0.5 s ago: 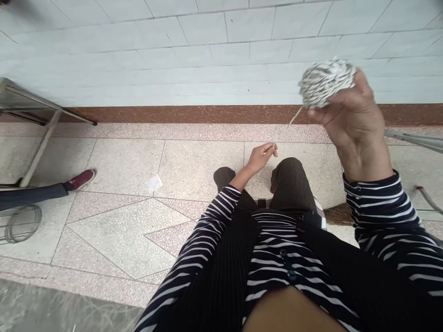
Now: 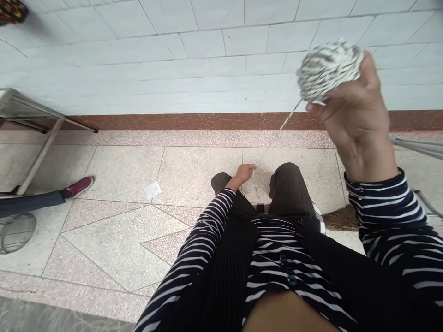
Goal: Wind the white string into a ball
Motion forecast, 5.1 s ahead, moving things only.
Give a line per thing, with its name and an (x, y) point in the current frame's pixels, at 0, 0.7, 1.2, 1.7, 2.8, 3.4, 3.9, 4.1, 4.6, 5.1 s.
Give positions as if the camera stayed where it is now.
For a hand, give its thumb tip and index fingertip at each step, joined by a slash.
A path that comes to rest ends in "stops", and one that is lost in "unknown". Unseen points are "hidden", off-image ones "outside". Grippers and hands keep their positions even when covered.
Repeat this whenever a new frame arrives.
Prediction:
ball of white string: (330, 72) (286, 122) (300, 98) (334, 68) (268, 162) (297, 122) (332, 62) (336, 62) (412, 41) (276, 129)
left hand: (254, 167)/(257, 169) (259, 161)/(263, 166) (262, 166)/(264, 172) (260, 135)/(264, 133) (262, 151)/(257, 160) (263, 156)/(265, 163) (265, 153)/(267, 160) (268, 155)/(268, 162) (260, 103)/(262, 110) (276, 143)/(275, 146)
right hand: (315, 95)/(344, 56) (281, 131)/(290, 108) (293, 111)/(311, 86) (318, 95)/(345, 56) (270, 169)/(268, 155) (295, 137)/(294, 110) (325, 90)/(358, 15) (329, 87)/(349, 22) (380, 82)/outside (276, 137)/(278, 119)

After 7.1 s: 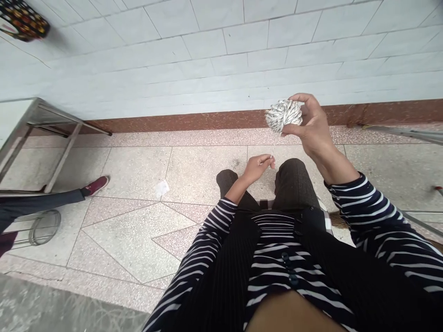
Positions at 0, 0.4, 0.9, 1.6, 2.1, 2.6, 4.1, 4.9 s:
ball of white string: (284, 115) (277, 147) (272, 158) (366, 93) (384, 77) (407, 56) (391, 37) (308, 123)
left hand: (273, 158)/(275, 164) (262, 158)/(258, 168) (262, 153)/(264, 158) (255, 161)/(256, 165) (241, 156)/(241, 153) (239, 152)/(243, 147) (255, 157)/(258, 151) (272, 154)/(272, 163)
right hand: (278, 132)/(288, 104) (275, 154)/(273, 141) (277, 168)/(269, 143) (368, 114)/(415, 51) unknown

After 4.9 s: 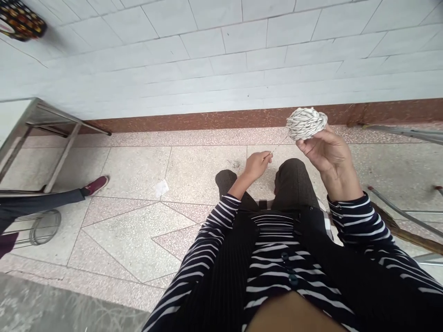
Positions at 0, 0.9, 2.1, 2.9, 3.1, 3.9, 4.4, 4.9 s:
ball of white string: (307, 124) (290, 148) (293, 138) (295, 129) (303, 123) (293, 125) (266, 157) (265, 166)
left hand: (271, 155)/(271, 164) (273, 145)/(277, 143) (260, 160)/(264, 166) (259, 157)/(265, 157) (264, 161)/(269, 165) (267, 172)/(266, 181) (259, 164)/(255, 172) (257, 158)/(261, 162)
right hand: (304, 135)/(309, 112) (292, 157)/(287, 134) (296, 146)/(292, 125) (298, 138)/(293, 115) (305, 130)/(300, 111) (294, 131)/(297, 115) (267, 165)/(261, 152) (267, 174)/(262, 157)

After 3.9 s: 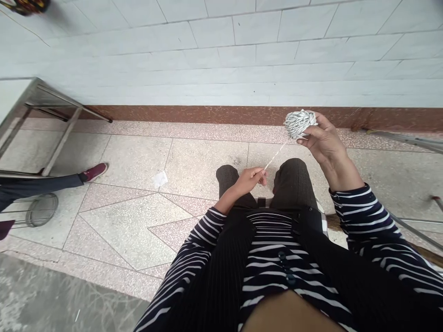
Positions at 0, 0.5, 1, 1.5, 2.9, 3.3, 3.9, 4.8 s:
ball of white string: (300, 124) (269, 156) (267, 164) (268, 167) (378, 120) (393, 121) (380, 59) hidden
left hand: (268, 170)/(266, 179) (261, 161)/(256, 170) (259, 155)/(262, 160) (264, 158)/(266, 160) (249, 153)/(247, 158) (253, 154)/(256, 149) (306, 171)/(310, 161) (240, 145)/(241, 147)
right hand: (299, 130)/(304, 114) (269, 163)/(263, 150) (268, 171)/(264, 155) (269, 178)/(263, 155) (375, 138)/(403, 87) (380, 145)/(408, 99) (370, 100)/outside unknown

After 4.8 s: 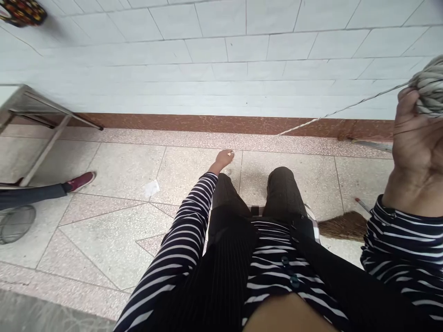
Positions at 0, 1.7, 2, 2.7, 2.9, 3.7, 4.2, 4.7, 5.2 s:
ball of white string: hidden hidden hidden (356, 52) (278, 93) (270, 119) (267, 130) (258, 168) (273, 153)
left hand: (234, 154)/(235, 156) (250, 151)/(247, 159) (239, 165)/(234, 169) (234, 148)/(235, 141) (270, 145)/(274, 144) (240, 168)/(243, 172) (266, 154)/(268, 157) (256, 157)/(255, 163) (260, 176)/(256, 184)

